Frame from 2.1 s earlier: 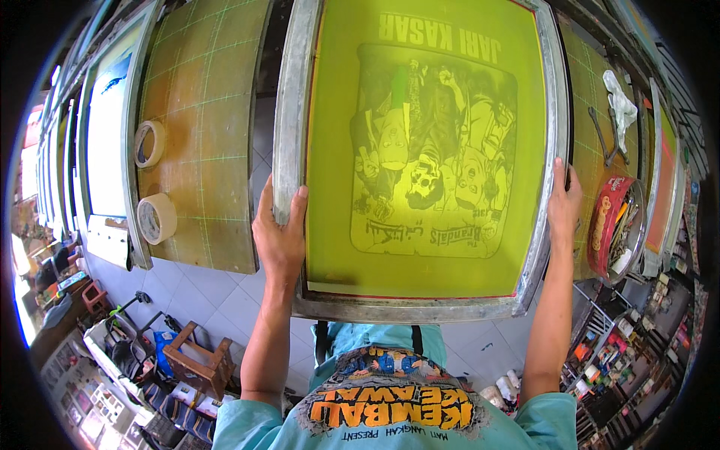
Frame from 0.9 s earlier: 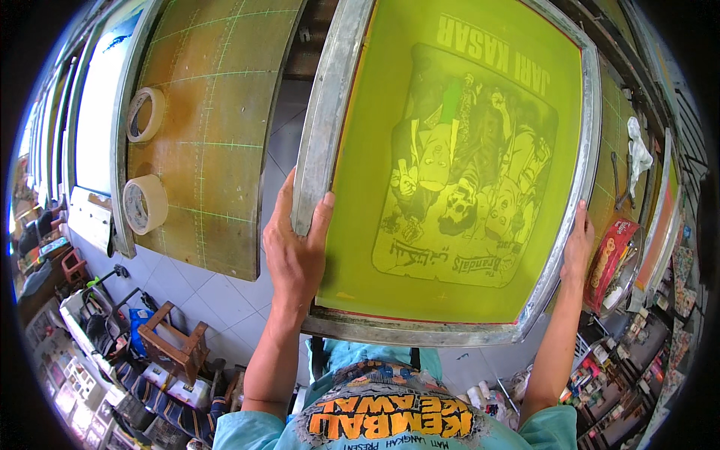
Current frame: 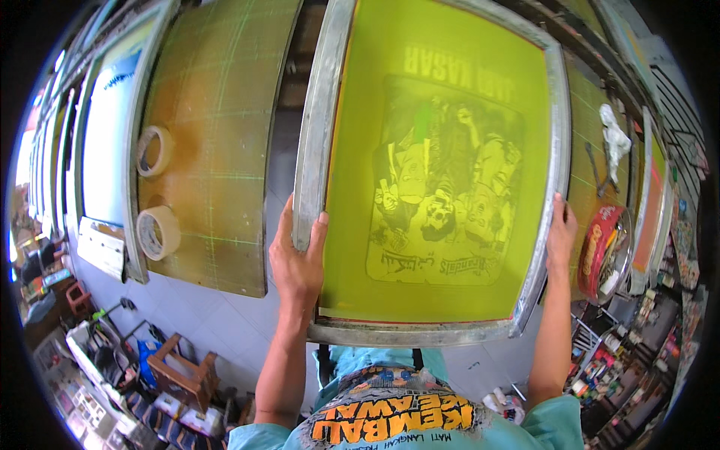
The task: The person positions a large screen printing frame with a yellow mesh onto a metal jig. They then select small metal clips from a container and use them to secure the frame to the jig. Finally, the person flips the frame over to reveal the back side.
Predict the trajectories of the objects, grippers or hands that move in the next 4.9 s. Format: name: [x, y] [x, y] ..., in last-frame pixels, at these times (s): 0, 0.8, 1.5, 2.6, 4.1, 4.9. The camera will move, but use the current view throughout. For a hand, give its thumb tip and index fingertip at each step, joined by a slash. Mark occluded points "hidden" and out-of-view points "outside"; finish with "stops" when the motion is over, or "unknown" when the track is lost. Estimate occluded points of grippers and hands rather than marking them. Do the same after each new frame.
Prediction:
aluminium screen printing frame with yellow mesh: [441, 174] [443, 167] [505, 171] stops
left hand: [322, 217]/[296, 197] [346, 208]/[320, 184] [606, 283]/[613, 275] [605, 261]/[611, 252] [609, 256]/[608, 245] [629, 242]/[616, 236]
right hand: [557, 196]/[552, 199] [549, 305]/[559, 299] [621, 291]/[624, 288] [617, 279]/[621, 272] [614, 254]/[612, 252] [602, 236]/[602, 233]

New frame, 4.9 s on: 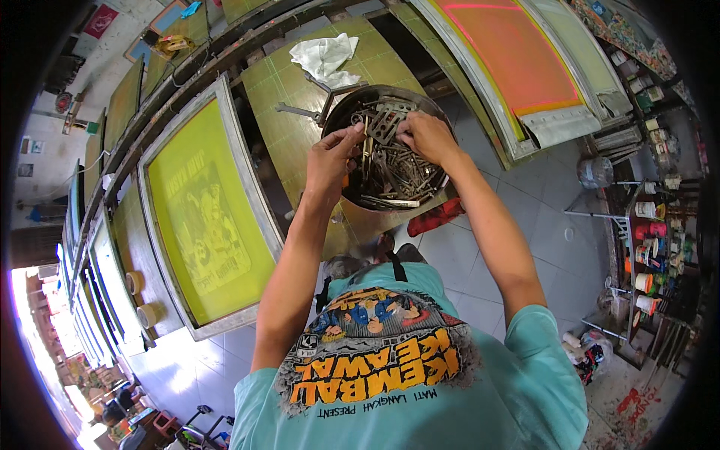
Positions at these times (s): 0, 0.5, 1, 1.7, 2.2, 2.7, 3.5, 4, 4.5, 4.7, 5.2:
left hand: [359, 125]/[361, 133] [354, 152]/[350, 153] [415, 172]/[412, 163] [400, 200]/[394, 191] [395, 196]/[388, 186] [382, 194]/[382, 183] [377, 170]/[385, 163] [368, 164]/[370, 158] [374, 174]/[373, 161] stops
right hand: [402, 136]/[402, 132] [445, 151]/[442, 146] [412, 201]/[414, 195] [457, 163]/[454, 152] [421, 164]/[416, 159] [414, 172]/[413, 166] [420, 176]/[420, 167] [423, 169]/[421, 160] [415, 173]/[415, 166] [413, 173]/[413, 167] [417, 180]/[418, 169]

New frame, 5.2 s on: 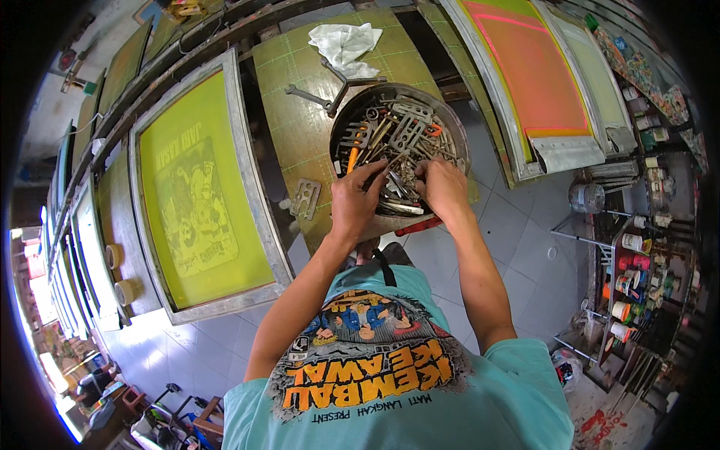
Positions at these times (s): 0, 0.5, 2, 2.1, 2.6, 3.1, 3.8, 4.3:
left hand: [384, 174]/[383, 163] [381, 171]/[381, 161] [352, 171]/[364, 161] [353, 170]/[365, 163] [389, 175]/[428, 181] [330, 194]/[374, 188] [181, 258]/[197, 237] [143, 225]/[157, 213]
right hand: [421, 185]/[424, 174] [417, 174]/[423, 171] [422, 165]/[422, 167] [422, 165]/[421, 166] [394, 225]/[393, 213] [412, 211]/[413, 200] [194, 248]/[195, 243] [152, 191]/[157, 185]

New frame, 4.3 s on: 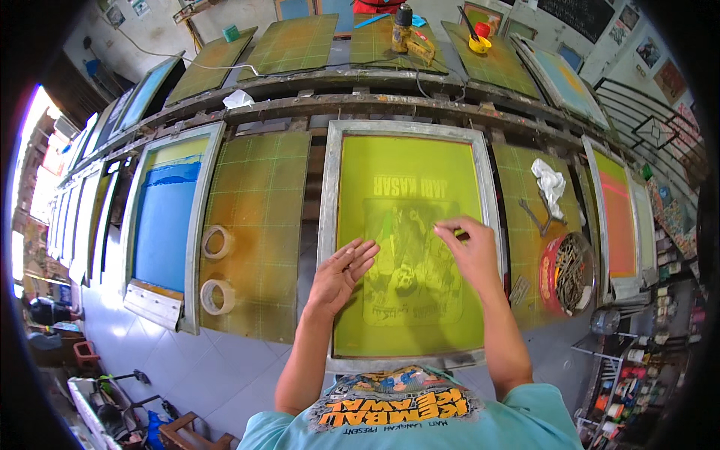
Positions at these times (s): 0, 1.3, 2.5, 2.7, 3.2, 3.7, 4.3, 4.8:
thin metal bolt: hidden hidden [353, 202] [341, 201] [342, 196] [338, 114] stops
left hand: [347, 245]/[359, 239] [345, 220]/[358, 226] [350, 206]/[356, 208] [336, 206]/[344, 212] [340, 203]/[348, 202] [331, 215]/[337, 214] [330, 214]/[336, 207] [331, 212]/[339, 206]
right hand: [440, 231]/[440, 227] [355, 120]/[356, 113] [356, 211]/[354, 203] [351, 207]/[351, 202] [350, 201]/[350, 196] [337, 121]/[338, 117] [364, 118]/[365, 114] [404, 116]/[410, 113]

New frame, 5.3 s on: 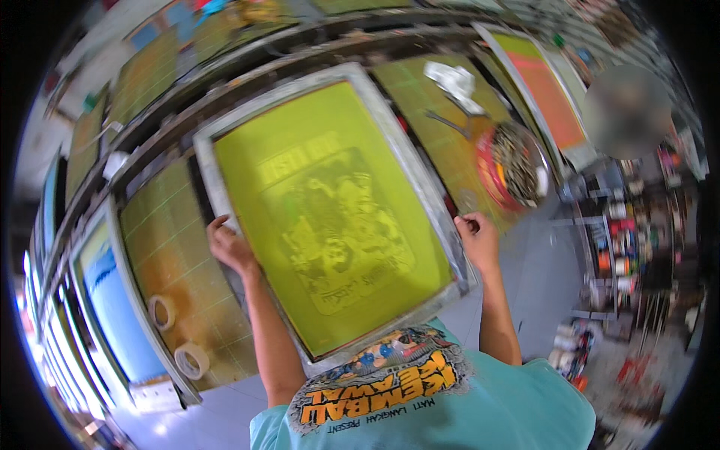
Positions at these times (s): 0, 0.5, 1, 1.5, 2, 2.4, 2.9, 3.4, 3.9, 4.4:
slotted metal bracket: [468, 202] [467, 204] [414, 139] [272, 103] [271, 102] [280, 94] [278, 97] [272, 98] stops
left hand: [220, 228]/[228, 218] [249, 239]/[242, 219] [216, 245]/[224, 237] [238, 223]/[248, 219] [240, 217]/[250, 214] [269, 115]/[252, 106] [286, 111]/[267, 96] [275, 112]/[261, 97] [305, 132]/[306, 127] [270, 108]/[255, 101]
right hand: [458, 221]/[464, 222] [463, 214]/[480, 222] [427, 150]/[428, 147] [282, 100]/[280, 103] [279, 102]/[280, 104] [288, 93]/[294, 91] [286, 100]/[287, 89] [279, 103]/[277, 89] stops

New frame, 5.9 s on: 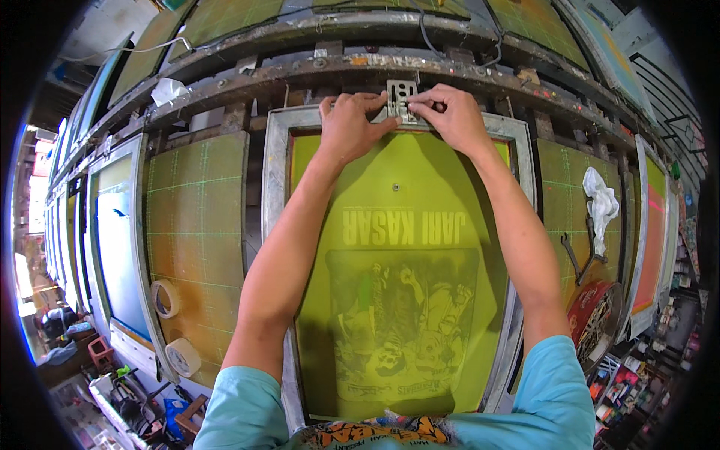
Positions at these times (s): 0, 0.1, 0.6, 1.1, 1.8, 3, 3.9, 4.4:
small metal screw: [395, 188] [395, 188] [395, 188] [395, 188] [395, 188] [395, 188] [400, 177] [390, 102]
right hand: [415, 107]/[414, 99] [417, 105]/[417, 98] [415, 108]/[420, 104] [414, 109]/[421, 98] [410, 110]/[419, 106] [411, 111]/[422, 107] [406, 192]/[409, 180] [400, 110]/[403, 101]

